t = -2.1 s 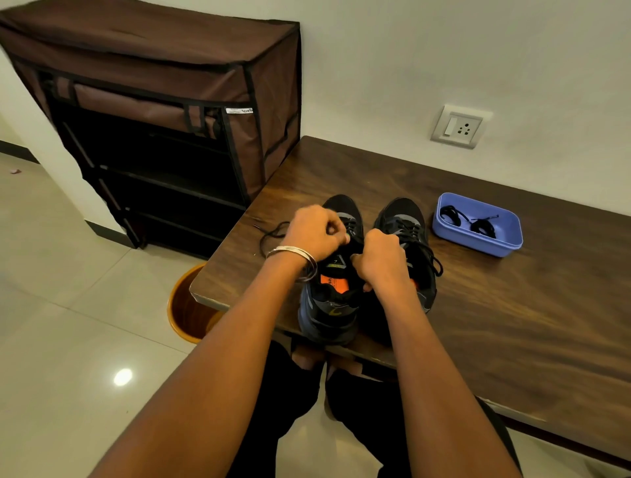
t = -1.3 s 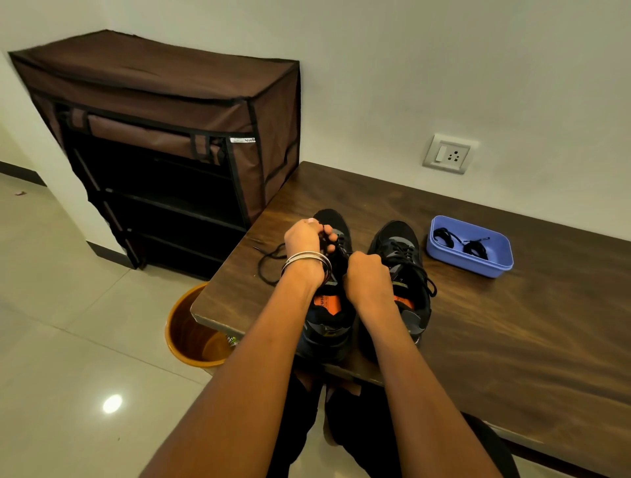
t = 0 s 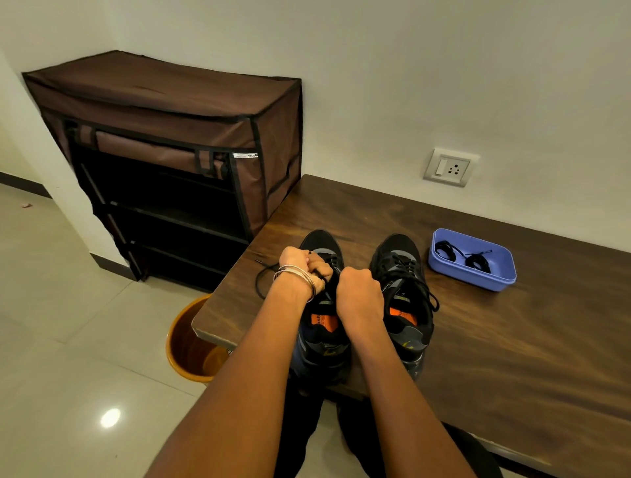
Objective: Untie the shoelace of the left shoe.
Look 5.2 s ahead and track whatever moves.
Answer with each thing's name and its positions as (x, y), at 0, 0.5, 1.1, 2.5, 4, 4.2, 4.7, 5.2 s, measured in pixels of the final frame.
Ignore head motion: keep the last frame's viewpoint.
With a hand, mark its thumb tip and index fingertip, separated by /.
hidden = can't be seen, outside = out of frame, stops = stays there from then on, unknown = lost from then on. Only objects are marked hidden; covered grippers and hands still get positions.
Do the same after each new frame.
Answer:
black shoelace: (317, 266) (299, 267) (318, 264) (332, 262) (343, 262) (326, 264) (337, 253) (325, 264)
left hand: (306, 261)/(298, 256) (299, 253)/(295, 257) (320, 277)/(299, 264) (318, 273)/(306, 268) stops
right hand: (350, 281)/(347, 280) (339, 286)/(344, 281) (337, 273)/(333, 259) (346, 252)/(348, 252) (372, 244)/(382, 253) (328, 267)/(331, 253) (374, 232)/(369, 228) (331, 270)/(333, 266)

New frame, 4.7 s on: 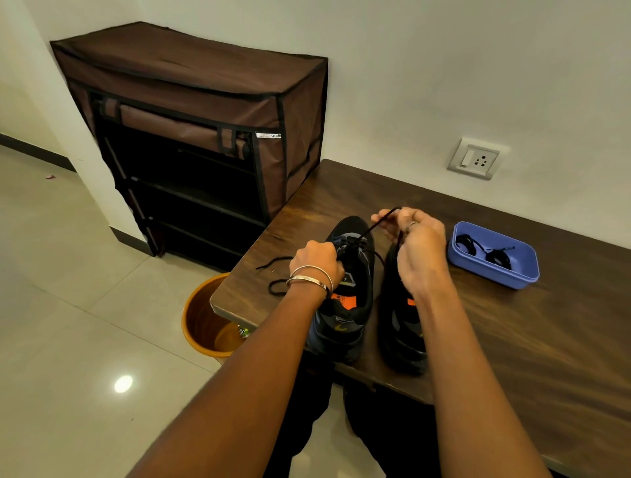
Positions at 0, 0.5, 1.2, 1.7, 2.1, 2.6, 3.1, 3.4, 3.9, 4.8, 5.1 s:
black shoelace: (360, 239) (344, 250) (374, 257) (348, 248) (315, 262) (340, 252) (346, 253) (323, 261) (324, 248) (342, 227) (316, 236)
left hand: (337, 259)/(325, 254) (340, 262)/(325, 255) (338, 261)/(327, 252) (346, 228)/(351, 227) (359, 251)/(356, 240) (335, 236)/(338, 240) (365, 252)/(364, 248) (363, 251)/(360, 249) (309, 222)/(308, 210) (308, 200)/(316, 200) (277, 202)/(278, 199)
right hand: (399, 220)/(394, 216) (350, 256)/(352, 253) (409, 242)/(396, 237) (354, 270)/(357, 260) (379, 267)/(377, 269) (383, 269)/(381, 275) (363, 267)/(376, 267) (365, 269)/(378, 266) (361, 268)/(374, 270) stops

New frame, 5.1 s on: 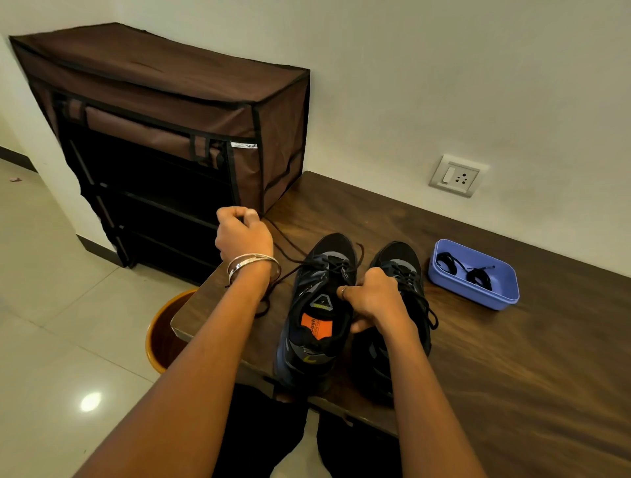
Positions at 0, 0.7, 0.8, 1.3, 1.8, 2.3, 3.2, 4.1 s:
black shoelace: (289, 254) (280, 284) (279, 279) (301, 258) (298, 265) (268, 277) (265, 276) (263, 277)
left hand: (247, 217)/(249, 214) (334, 254)/(326, 253) (326, 243)/(322, 247) (289, 232)/(295, 236) (306, 251)/(290, 243) (321, 283)/(305, 255) (315, 285)/(296, 248) (313, 283)/(303, 251)
right hand: (336, 291)/(351, 295) (340, 292)/(352, 292) (338, 293)/(351, 293) (336, 288)/(350, 294) (331, 286)/(348, 288) (334, 278)/(330, 267) (332, 265)/(331, 255) (328, 274)/(323, 264)

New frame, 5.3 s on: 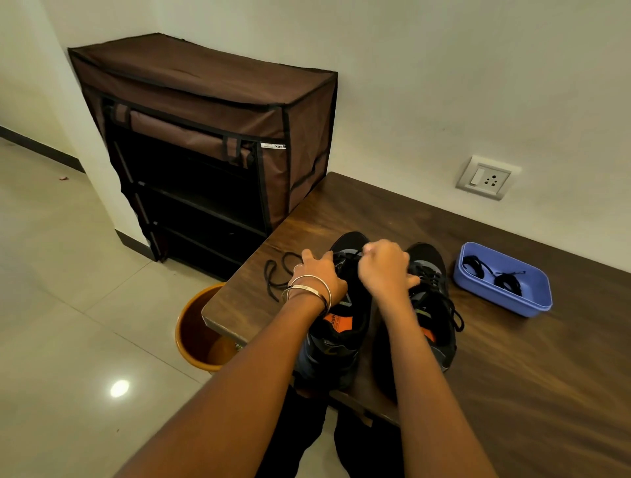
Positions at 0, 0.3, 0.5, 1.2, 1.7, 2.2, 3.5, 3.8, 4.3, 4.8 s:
black shoelace: (340, 262) (376, 258) (379, 261) (365, 250) (367, 249) (357, 260) (321, 264) (323, 249) (323, 264) (347, 243)
left hand: (336, 281)/(330, 252) (336, 282)/(330, 254) (337, 282)/(331, 256) (351, 259)/(350, 241) (358, 249)/(376, 240) (355, 258)/(356, 255) (359, 249)/(351, 242) (296, 221)/(309, 231) (359, 259)/(357, 255) (332, 216)/(338, 222)
right hand: (381, 249)/(370, 254) (457, 246)/(441, 240) (434, 256)/(441, 246) (411, 224)/(411, 209) (350, 275)/(358, 266) (352, 284)/(363, 282) (365, 288)/(374, 296) (364, 285)/(371, 294) (361, 284)/(367, 287) (366, 283)/(374, 288)

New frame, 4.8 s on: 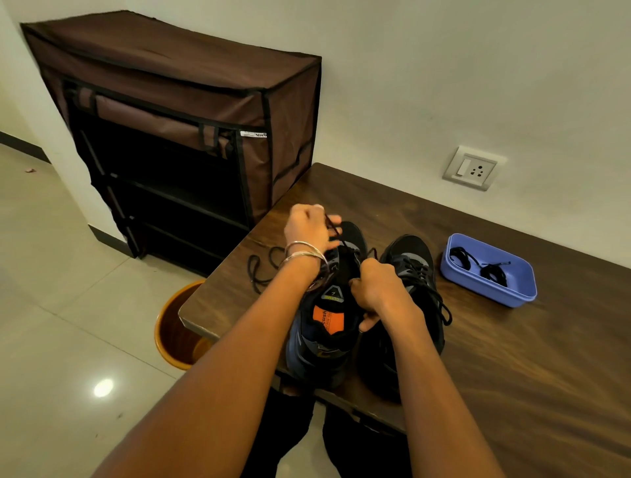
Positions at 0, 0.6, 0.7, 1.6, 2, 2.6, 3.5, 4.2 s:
black shoelace: (332, 237) (311, 260) (292, 264) (310, 252) (287, 264) (290, 266) (272, 267) (273, 268)
left hand: (316, 209)/(323, 215) (344, 247)/(339, 247) (350, 253)/(346, 252) (313, 223)/(320, 228) (348, 252)/(341, 251) (301, 240)/(290, 236) (338, 281)/(325, 267) (334, 284)/(323, 272)
right hand: (353, 279)/(361, 283) (356, 280)/(362, 284) (355, 280)/(361, 283) (358, 282)/(362, 286) (359, 281)/(364, 285) (346, 276)/(365, 280) (359, 248)/(359, 253) (363, 250)/(355, 255)

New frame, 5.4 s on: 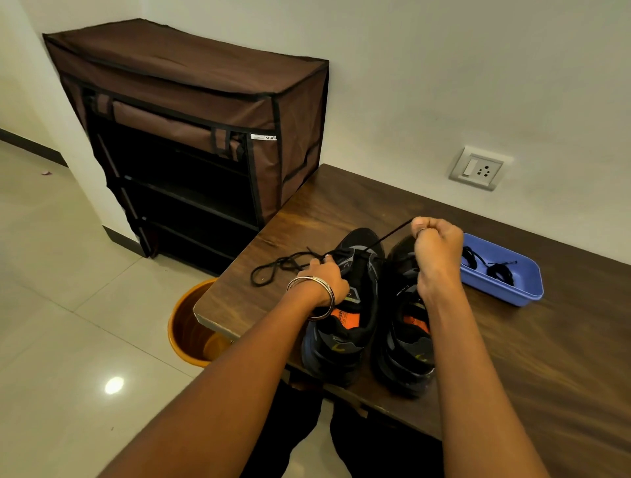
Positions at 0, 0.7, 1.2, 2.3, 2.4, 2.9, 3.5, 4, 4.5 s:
black shoelace: (330, 254) (315, 254) (310, 257) (302, 259) (301, 258) (301, 258) (301, 258) (305, 258) (375, 223)
left hand: (340, 282)/(325, 254) (341, 284)/(320, 253) (344, 286)/(321, 254) (345, 286)/(323, 251) (345, 285)/(325, 250) (343, 283)/(324, 251) (342, 282)/(324, 252) (346, 291)/(321, 251) (344, 298)/(326, 253)
right hand: (415, 228)/(409, 224) (381, 234)/(370, 233) (368, 249)/(368, 237) (365, 253)/(362, 242) (360, 257)/(360, 256) (376, 250)/(370, 259) (357, 258)/(353, 253) (365, 246)/(357, 257) (419, 170)/(415, 154)

